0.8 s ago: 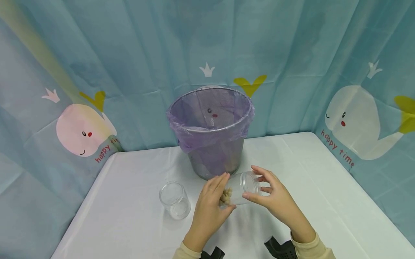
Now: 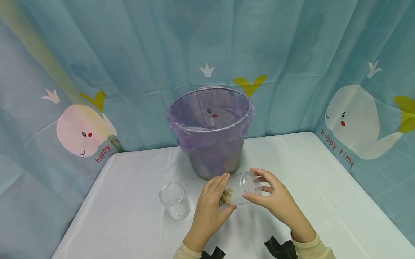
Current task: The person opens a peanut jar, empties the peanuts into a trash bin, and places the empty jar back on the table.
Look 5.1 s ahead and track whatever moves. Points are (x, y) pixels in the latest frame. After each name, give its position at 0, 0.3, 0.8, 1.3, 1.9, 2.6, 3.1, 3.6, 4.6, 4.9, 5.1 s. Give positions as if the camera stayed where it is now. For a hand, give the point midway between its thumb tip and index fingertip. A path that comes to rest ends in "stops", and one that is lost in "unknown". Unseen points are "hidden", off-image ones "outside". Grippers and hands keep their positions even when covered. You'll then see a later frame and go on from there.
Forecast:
clear plastic peanut jar: (236, 190) (236, 190) (237, 191) (237, 191) (236, 190) (234, 190) (227, 185) (219, 182) (213, 177) stops
clear round jar lid: (253, 185) (252, 185) (254, 185) (254, 186) (252, 185) (256, 181) (260, 178) (259, 179) (255, 186) (254, 187) (253, 190)
left hand: (229, 194) (229, 194) (231, 195) (231, 195) (230, 194) (227, 193) (219, 188) (213, 184) (205, 181) stops
right hand: (243, 182) (243, 183) (243, 181) (242, 182) (243, 182) (249, 178) (252, 176) (251, 175) (244, 184) (243, 187) (243, 190)

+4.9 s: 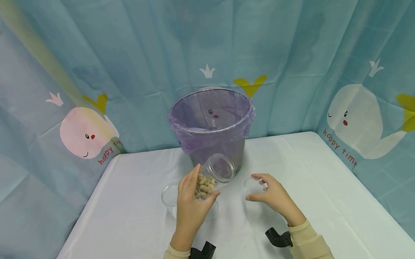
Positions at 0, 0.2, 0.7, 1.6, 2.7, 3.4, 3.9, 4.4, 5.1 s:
clear plastic peanut jar: (213, 177) (212, 177) (212, 176) (211, 177) (212, 177) (199, 158) (185, 138) (183, 125) (184, 112)
clear round jar lid: (255, 188) (254, 190) (253, 195) (253, 200) (254, 202) stops
left hand: (205, 181) (205, 182) (204, 181) (205, 181) (204, 182) (192, 162) (176, 142) (173, 126) (173, 109)
right hand: (245, 187) (244, 190) (244, 196) (246, 202) (246, 204) (248, 202) (250, 195) (261, 152) (261, 106)

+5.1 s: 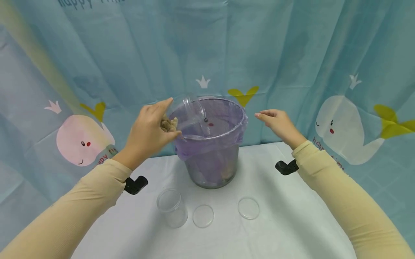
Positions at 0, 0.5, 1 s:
clear plastic peanut jar: (182, 119) (179, 102) (180, 91)
left hand: (171, 116) (169, 101) (169, 91)
right hand: (253, 113) (248, 100) (242, 97)

